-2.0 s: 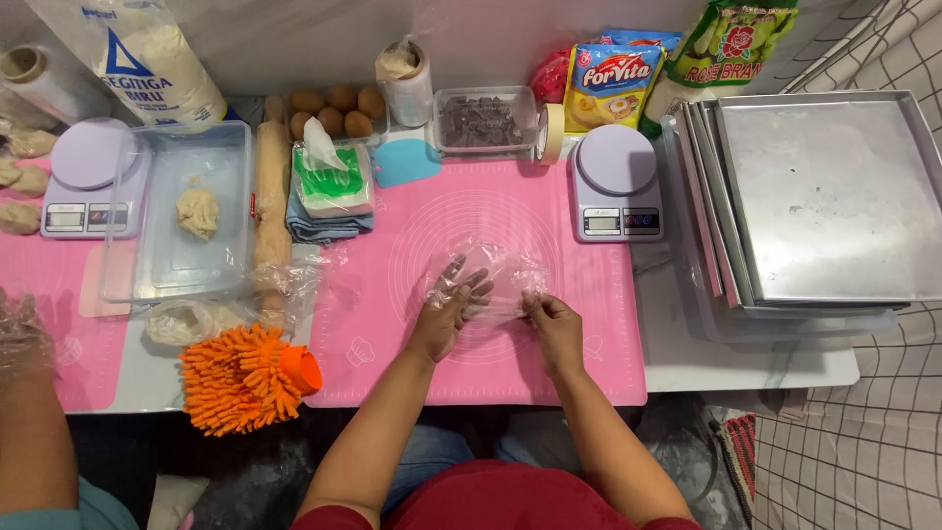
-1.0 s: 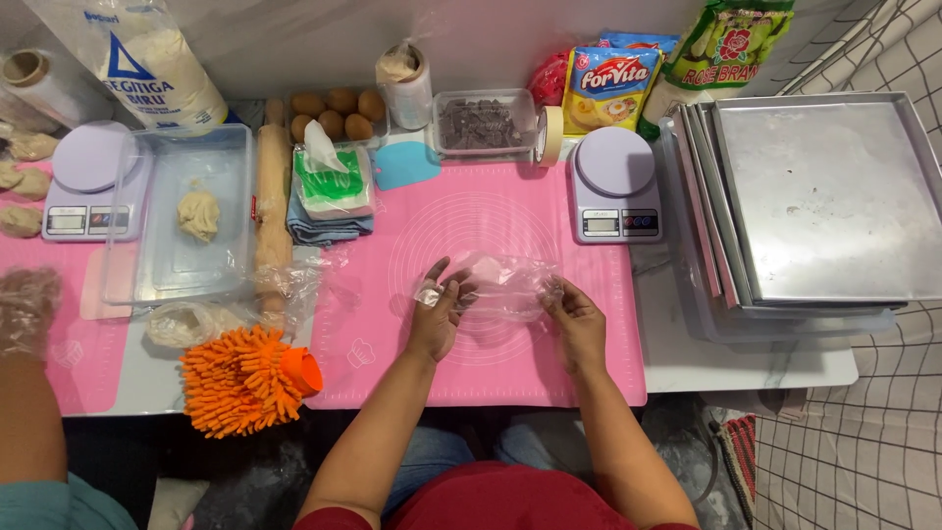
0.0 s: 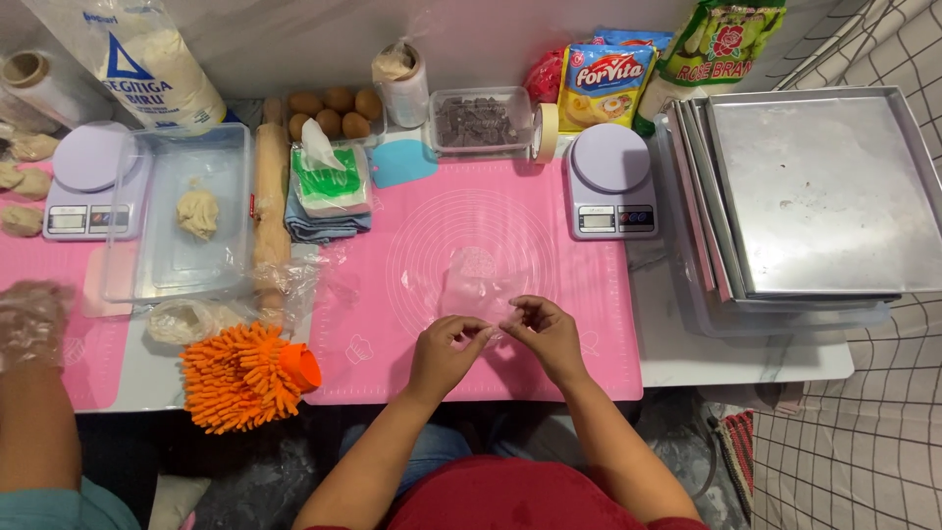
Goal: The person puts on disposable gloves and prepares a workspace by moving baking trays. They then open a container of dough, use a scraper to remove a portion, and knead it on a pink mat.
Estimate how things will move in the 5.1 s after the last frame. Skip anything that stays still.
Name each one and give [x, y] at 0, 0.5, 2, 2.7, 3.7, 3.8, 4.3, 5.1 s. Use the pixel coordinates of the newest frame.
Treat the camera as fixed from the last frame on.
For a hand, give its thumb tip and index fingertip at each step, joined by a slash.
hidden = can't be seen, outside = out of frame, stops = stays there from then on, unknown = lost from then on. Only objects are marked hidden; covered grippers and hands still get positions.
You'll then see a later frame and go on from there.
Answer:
clear disposable plastic glove: [483, 291] [487, 299] [493, 302] [506, 309] [523, 309] [528, 309] [527, 304] hidden
left hand: [492, 333]/[488, 329] [495, 336]/[495, 329] [498, 328]/[496, 328] [518, 349]/[532, 345] [549, 370]/[552, 364] [550, 373]/[557, 367] [532, 357]/[542, 344] [261, 296]/[244, 290]
right hand: [501, 326]/[512, 301] [501, 335]/[510, 308] [523, 323]/[509, 321] [524, 294]/[505, 304] [575, 287]/[545, 245] [580, 284]/[550, 238] [524, 276]/[550, 236] [565, 287]/[570, 260]

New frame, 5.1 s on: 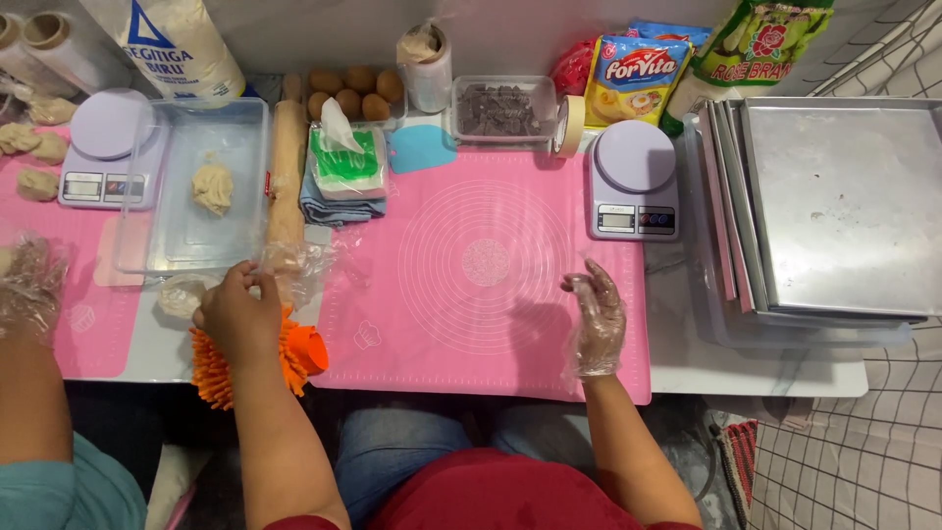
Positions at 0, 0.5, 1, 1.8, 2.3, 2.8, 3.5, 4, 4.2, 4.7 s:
clear disposable plastic glove: [297, 268] [442, 288] [487, 282] [491, 275] [484, 275] [489, 274] [519, 313] [515, 315] [521, 321] [501, 291]
left hand: [272, 274]/[256, 267] [436, 266]/[409, 237] [465, 276]/[464, 266] [476, 289]/[480, 278] [486, 290]/[473, 281] [491, 291]/[475, 291] [505, 304]/[495, 298] [505, 315]/[498, 291] [498, 314]/[494, 292] [499, 312]/[484, 273]
right hand: [581, 285]/[588, 258] [462, 339]/[484, 292] [500, 305]/[504, 292] [499, 305]/[493, 298] [488, 306]/[492, 289] [498, 300]/[501, 289] [529, 302]/[534, 273] [516, 314]/[527, 273] [539, 295]/[549, 269] [513, 312]/[513, 277]

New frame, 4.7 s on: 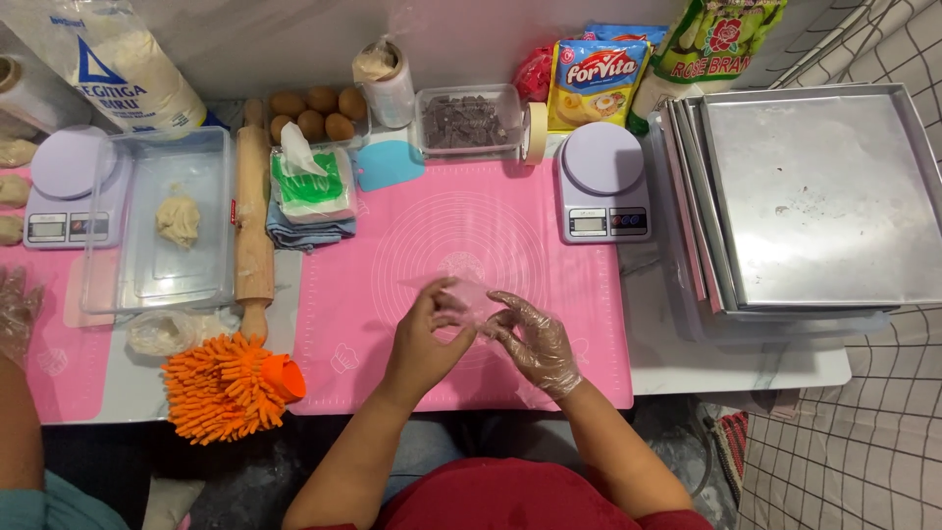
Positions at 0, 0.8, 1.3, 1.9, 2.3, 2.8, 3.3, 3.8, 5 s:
clear disposable plastic glove: [474, 306] [474, 334] [483, 322] [477, 333] [477, 333] [477, 345] [478, 339] [482, 333] [476, 340]
left hand: [473, 327]/[455, 289] [472, 312]/[482, 353] [471, 310]/[475, 307] [479, 322]/[475, 313] [456, 321]/[457, 268] [475, 331]/[466, 282] [465, 327]/[445, 263] [474, 320]/[478, 310] [476, 321]/[476, 321]
right hand: [488, 326]/[485, 291] [481, 320]/[487, 309] [504, 309]/[518, 245] [481, 333]/[482, 308] [497, 319]/[492, 279] [483, 333]/[484, 305] [491, 332]/[497, 283] [495, 315]/[492, 303] [492, 317]/[486, 307]

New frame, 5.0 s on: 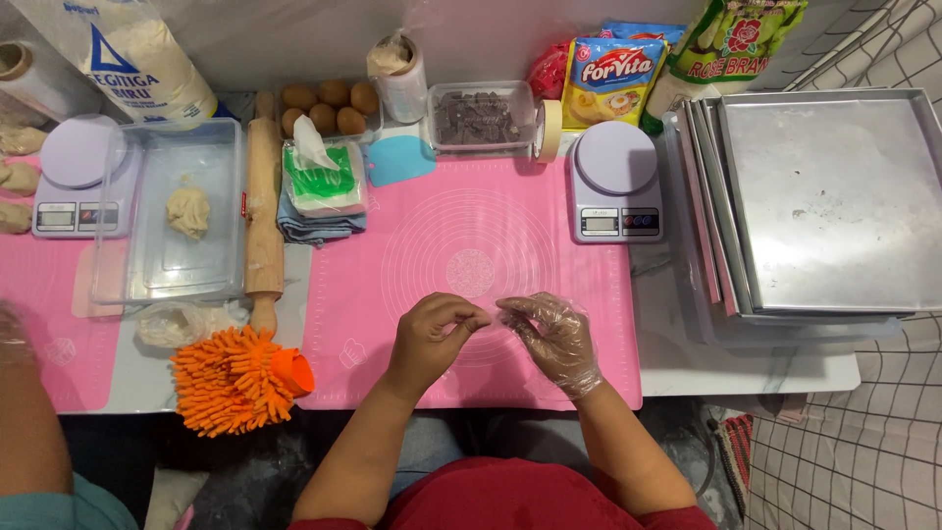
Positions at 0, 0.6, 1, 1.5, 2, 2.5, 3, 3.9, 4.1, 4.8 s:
clear disposable plastic glove: [487, 339] [486, 342] [476, 348] [473, 357] [486, 348] [498, 318] [492, 325] [490, 339] [490, 335] [487, 321]
left hand: [487, 319]/[487, 319] [490, 325]/[493, 296] [488, 316]/[485, 322] [499, 327]/[489, 325] [489, 323]/[482, 300] [483, 324]/[489, 290] [490, 333]/[483, 309] [482, 327]/[471, 330] [471, 320]/[465, 328] [465, 321]/[457, 333]
right hand: [504, 316]/[498, 306] [503, 318]/[496, 305] [500, 316]/[495, 306] [499, 319]/[493, 306] [504, 312]/[508, 294] [495, 314]/[499, 309] [486, 336]/[500, 333] [498, 327]/[495, 326] [499, 328]/[496, 328] [492, 332]/[492, 329]

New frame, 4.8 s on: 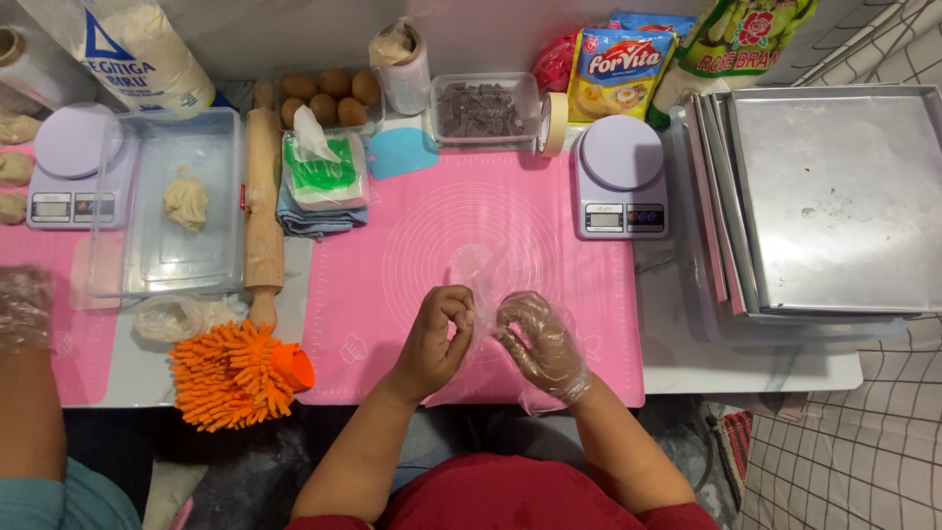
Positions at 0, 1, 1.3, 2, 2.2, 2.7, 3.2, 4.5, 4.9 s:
clear disposable plastic glove: [490, 317] [482, 321] [475, 306] [479, 292] [486, 289] [474, 280] [466, 283] [481, 282] [484, 288]
left hand: [469, 316]/[460, 329] [454, 313]/[445, 328] [418, 292]/[412, 303] [468, 314]/[462, 308] [486, 323]/[483, 296] [429, 289]/[451, 252] [426, 288]/[447, 254] [470, 316]/[460, 346] [447, 291]/[487, 275]
right hand: [496, 328]/[495, 325] [504, 329]/[505, 323] [526, 316]/[526, 316] [498, 331]/[514, 310] [497, 320]/[505, 310] [501, 342]/[509, 327] [496, 342]/[537, 305] [509, 325]/[501, 325] [501, 328]/[488, 329]

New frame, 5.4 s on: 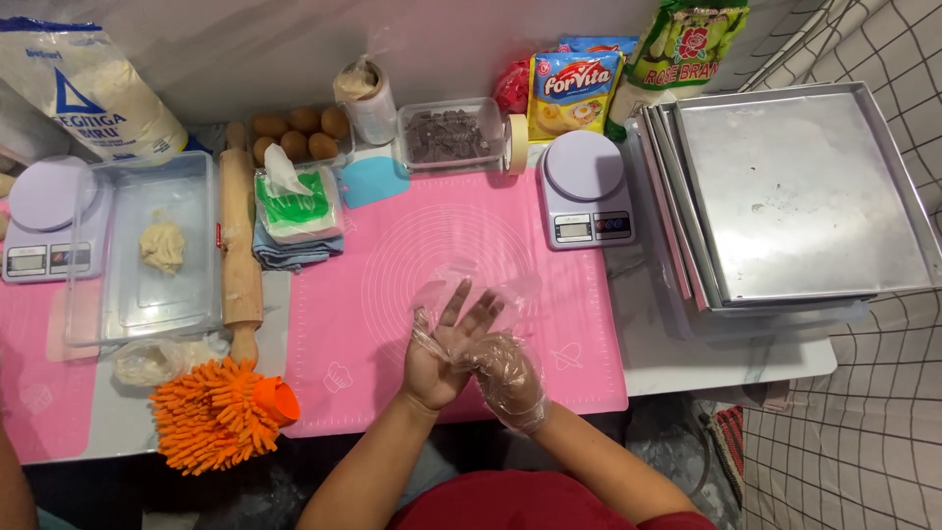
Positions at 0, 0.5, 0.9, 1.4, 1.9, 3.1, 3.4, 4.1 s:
stack of metal baking trays: [795, 196] [795, 196] [795, 196] [795, 196] [795, 196] [764, 215] [701, 210] [505, 244]
clear disposable plastic glove: [462, 315] [457, 324] [448, 319] [432, 319] hidden hidden hidden hidden
left hand: [414, 305]/[464, 281] [428, 300]/[447, 261] [410, 296]/[433, 251] [413, 305]/[411, 258] [364, 298]/[411, 263] [427, 317]/[463, 295] [496, 334]/[510, 280] [450, 362]/[440, 331]
right hand: [463, 355]/[461, 355] [458, 360]/[455, 357] [449, 374]/[437, 386] [429, 389]/[442, 357] [557, 362]/[560, 341] [691, 300]/[678, 290] [648, 349]/[634, 337] [572, 367]/[566, 364]

